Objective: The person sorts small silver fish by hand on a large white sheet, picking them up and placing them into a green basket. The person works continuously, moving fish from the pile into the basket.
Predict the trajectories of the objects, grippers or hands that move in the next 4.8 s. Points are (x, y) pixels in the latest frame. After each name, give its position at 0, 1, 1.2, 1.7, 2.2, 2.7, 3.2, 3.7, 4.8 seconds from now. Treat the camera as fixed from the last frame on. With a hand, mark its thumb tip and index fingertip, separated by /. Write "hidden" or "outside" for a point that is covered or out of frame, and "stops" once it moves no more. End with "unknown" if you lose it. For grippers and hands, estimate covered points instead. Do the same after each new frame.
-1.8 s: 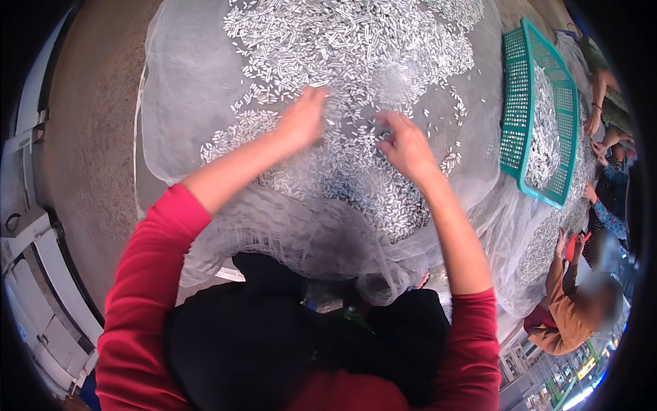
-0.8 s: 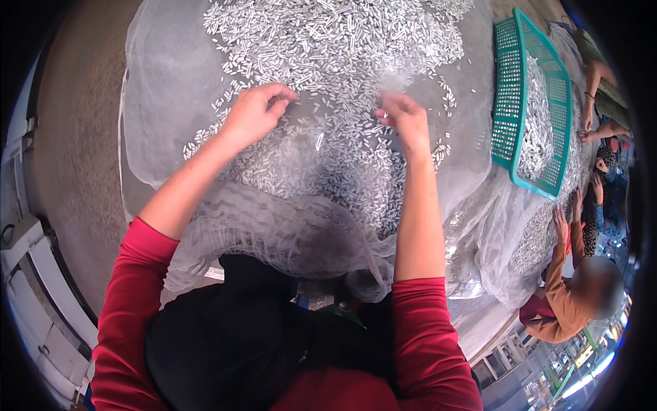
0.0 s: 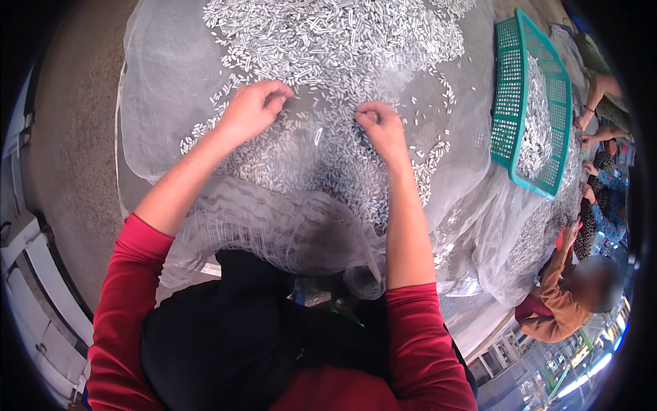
bunch of small silver fish: (372, 116) (387, 140) (368, 145) hidden hidden hidden hidden hidden hidden
left hand: (281, 99)/(288, 94) (320, 139)/(307, 136) (321, 137)/(310, 135) (220, 76)/(222, 68) (318, 109)/(334, 91) (287, 195)/(301, 204) (285, 140)/(301, 145) (291, 92)/(310, 78) (396, 170)/(413, 165)
right hand: (362, 116)/(361, 110) (384, 127)/(382, 125) (372, 128)/(367, 127) (571, 129)/(569, 132) (391, 87)/(386, 69) (404, 211)/(383, 212) (357, 91)/(360, 86) (367, 80)/(374, 71) (472, 137)/(464, 130)

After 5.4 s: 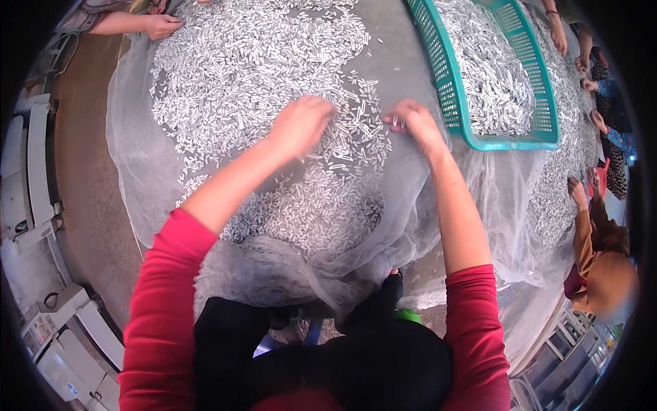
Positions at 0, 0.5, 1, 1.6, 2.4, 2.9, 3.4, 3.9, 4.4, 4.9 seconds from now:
bunch of small silver fish: (396, 122) hidden hidden hidden hidden hidden hidden hidden hidden (520, 78)
bunch of small silver fish: hidden hidden (318, 91) (305, 84) (307, 92) (302, 98) (323, 94) (298, 102) (322, 101) hidden
left hand: (326, 118)/(332, 111) (336, 89)/(334, 86) (324, 91)/(322, 85) (321, 78)/(318, 80) (310, 79)/(311, 78) (307, 86)/(308, 85) (322, 97)/(323, 93) (307, 90)/(310, 90) (324, 101)/(322, 96) (331, 106)/(322, 103)
right hand: (392, 108)/(387, 108) (381, 84)/(382, 82) (363, 92)/(368, 90) (357, 94)/(365, 93) (343, 66)/(349, 68) (362, 69)/(358, 70) (343, 83)/(348, 79) (367, 85)/(363, 83) (355, 85)/(362, 83) (502, 59)/(506, 58)

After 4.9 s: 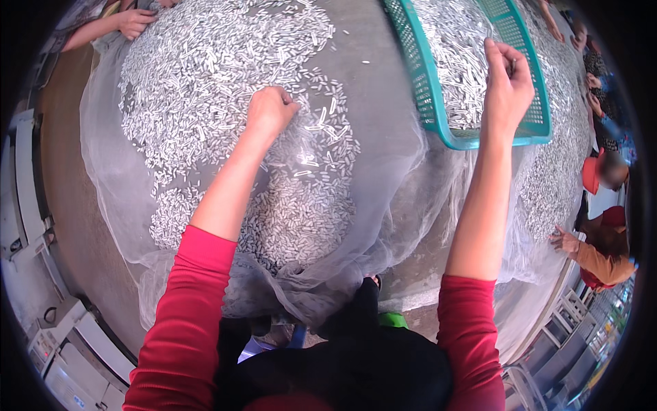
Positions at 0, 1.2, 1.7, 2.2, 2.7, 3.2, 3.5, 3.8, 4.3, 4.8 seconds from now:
bunch of small silver fish: hidden hidden hidden hidden (286, 72) (291, 78) (294, 81) (296, 84) (293, 104) (297, 113)
bunch of small silver fish: hidden hidden hidden hidden hidden hidden (324, 123) (320, 124) (330, 125) (337, 128)
left hand: (295, 107)/(287, 105) (460, 22)/(467, 2) (309, 99)/(313, 93) (298, 100)/(295, 99) (291, 69)/(296, 62) (306, 84)/(306, 78) (298, 86)/(302, 81) (302, 88)/(298, 83) (289, 104)/(294, 97) (305, 128)/(303, 125)
right hand: (484, 44)/(489, 44) (361, 91)/(357, 86) (354, 100)/(343, 95) (340, 104)/(334, 99) (375, 90)/(370, 89) (348, 73)/(343, 78) (319, 129)/(323, 122) (313, 132)/(317, 124) (327, 129)/(331, 124) (338, 131)/(339, 123)

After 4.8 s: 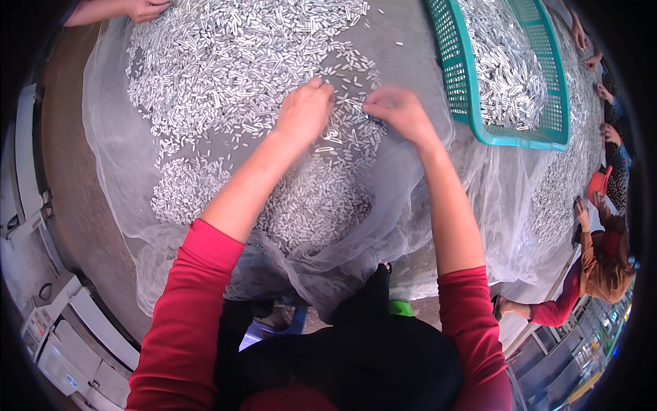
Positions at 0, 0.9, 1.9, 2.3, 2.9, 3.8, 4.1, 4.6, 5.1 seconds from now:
bunch of small silver fish: (325, 85) (332, 102) (311, 114) (314, 121) hidden hidden hidden hidden hidden
left hand: (329, 103)/(327, 100) (355, 104)/(354, 104) (315, 99)/(319, 102) (322, 119)/(323, 117) (484, 47)/(475, 48) (253, 142)/(256, 142) (264, 149)/(264, 150) (260, 144)/(263, 142) (261, 144)/(261, 141)
right hand: (365, 109)/(366, 102) (362, 115)/(365, 112) (380, 99)/(381, 95) (356, 97)/(357, 95) (519, 66)/(512, 59) (329, 132)/(324, 126) (330, 134)/(331, 127) (321, 134)/(324, 130) (289, 145)/(285, 143)

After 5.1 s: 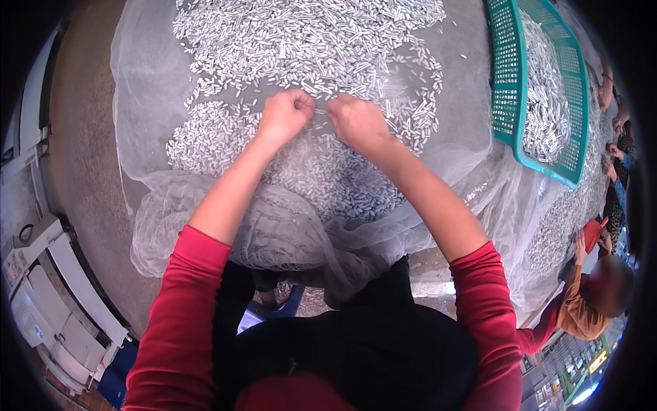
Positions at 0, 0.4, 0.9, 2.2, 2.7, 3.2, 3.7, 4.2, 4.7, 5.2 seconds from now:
left hand: (308, 108)/(308, 106) (311, 108)/(313, 107) (311, 110)/(314, 106) (328, 107)/(328, 104) (333, 103)/(335, 100) (316, 104)/(316, 100) (313, 105)/(311, 103) (313, 106)/(312, 104) (314, 103)/(314, 100) (322, 91)/(330, 91)
right hand: (339, 117)/(335, 113) (334, 115)/(333, 113) (329, 121)/(328, 118) (343, 120)/(343, 110) (380, 91)/(369, 93) (348, 111)/(342, 107) (326, 113)/(336, 112) (329, 115)/(331, 111) (360, 116)/(356, 113) (357, 107)/(358, 98)

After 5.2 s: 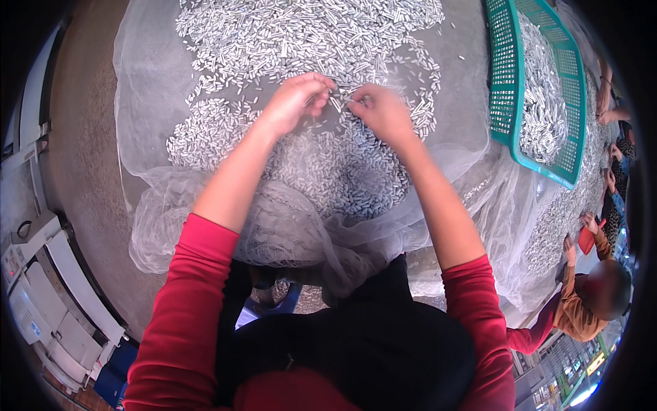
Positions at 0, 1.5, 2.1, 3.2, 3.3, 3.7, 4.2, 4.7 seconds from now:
bunch of small silver fish: (356, 101) (442, 125) hidden hidden hidden (415, 106) (457, 131) hidden
bunch of small silver fish: (317, 97) (332, 84) (362, 73) (377, 85) (380, 99) (372, 94) (369, 94) (366, 94)
left hand: (323, 90)/(331, 90) (333, 79)/(340, 81) (376, 77)/(374, 78) (384, 97)/(389, 89) (382, 108)/(387, 99) (382, 101)/(381, 98) (381, 112)/(380, 108) (372, 104)/(382, 101)
right hand: (356, 106)/(358, 98) (434, 105)/(428, 103) (434, 102)/(428, 100) (406, 107)/(413, 104) (408, 109)/(414, 104) (410, 109)/(417, 105) (453, 115)/(445, 108) (435, 120)/(433, 116)

